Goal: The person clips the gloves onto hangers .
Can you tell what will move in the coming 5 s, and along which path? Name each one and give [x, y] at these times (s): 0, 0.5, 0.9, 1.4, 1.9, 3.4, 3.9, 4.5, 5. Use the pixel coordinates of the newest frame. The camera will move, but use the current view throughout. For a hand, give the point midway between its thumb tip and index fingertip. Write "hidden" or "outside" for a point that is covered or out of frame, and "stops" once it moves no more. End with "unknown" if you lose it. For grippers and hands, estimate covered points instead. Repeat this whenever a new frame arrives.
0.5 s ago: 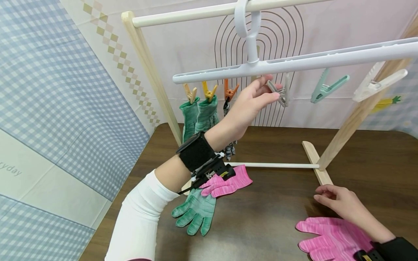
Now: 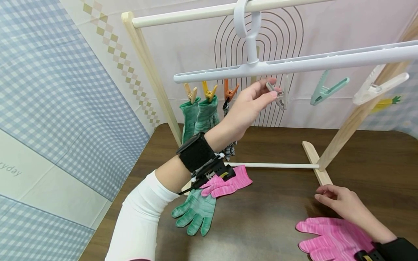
pink knit glove: [333, 239] [333, 239] [333, 239] [333, 239] [333, 239] hidden hidden [346, 241] [349, 240]
left hand: [277, 87] [276, 89] [275, 90] [273, 93] stops
right hand: [316, 194] [324, 193] [333, 193] [339, 196] [342, 199] unknown

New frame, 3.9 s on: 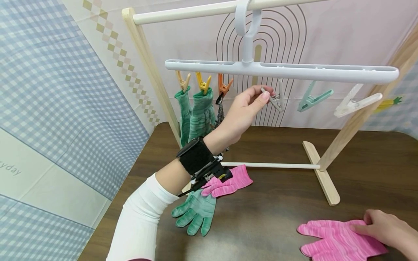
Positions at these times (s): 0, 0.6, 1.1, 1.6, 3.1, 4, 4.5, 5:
pink knit glove: hidden [345, 242] [348, 241] [347, 235] [332, 203] [324, 197] [319, 197] [315, 194]

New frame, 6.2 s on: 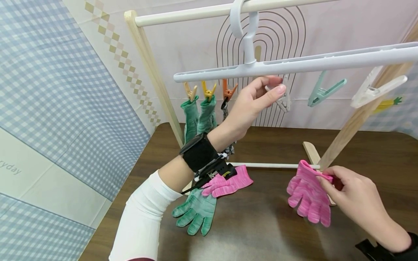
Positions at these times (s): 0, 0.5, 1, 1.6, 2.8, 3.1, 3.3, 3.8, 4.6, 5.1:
pink knit glove: [310, 192] [309, 191] [308, 189] [304, 187] [295, 167] [295, 164] [294, 158] [289, 150] [286, 143] [283, 142]
left hand: [282, 87] [286, 87] [289, 84] stops
right hand: [323, 179] [322, 178] [321, 177] [317, 174] [310, 151] [310, 145] [308, 139] [307, 136] [304, 128] [293, 127]

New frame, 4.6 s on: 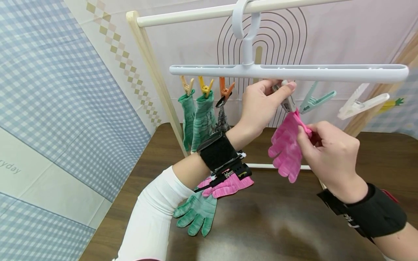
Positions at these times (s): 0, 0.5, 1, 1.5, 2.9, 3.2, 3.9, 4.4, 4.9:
pink knit glove: [287, 145] [284, 144] [281, 147] [284, 147] [280, 145] [279, 142] [275, 140] stops
left hand: [294, 84] [293, 84] [293, 86] [294, 89] [293, 88] [291, 85] [284, 88] [273, 97] [268, 103]
right hand: [306, 130] [295, 129] [296, 125] [298, 122] [293, 115] [292, 116] [291, 119] stops

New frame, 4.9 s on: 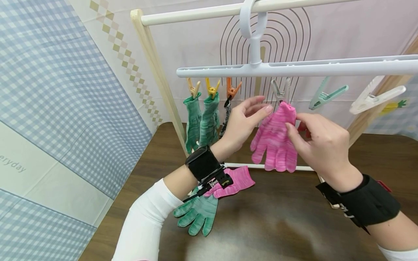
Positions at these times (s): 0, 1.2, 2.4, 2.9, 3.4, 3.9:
left hand: [268, 104] [259, 113] [247, 119] [243, 123] [239, 124] [238, 125]
right hand: [293, 122] [309, 120] [329, 111] [325, 110] [327, 105] [326, 101]

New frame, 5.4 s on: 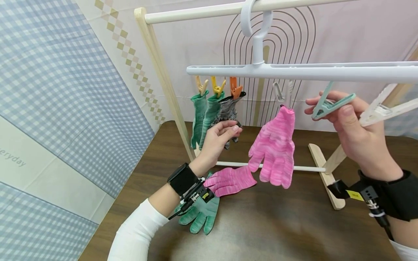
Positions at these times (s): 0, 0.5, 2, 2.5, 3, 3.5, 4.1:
pink knit glove: [275, 148] [274, 150] [252, 146] [252, 147] [252, 147] [256, 146] [258, 145]
white plastic hanger with colored clips: [258, 70] [257, 70] [249, 70] [248, 70] [248, 70] stops
left hand: [238, 126] [237, 126] [233, 124] [232, 127] [234, 135] [239, 152] [241, 161]
right hand: [330, 102] [331, 103] [314, 103] [309, 105] [307, 106] [310, 107] [312, 111]

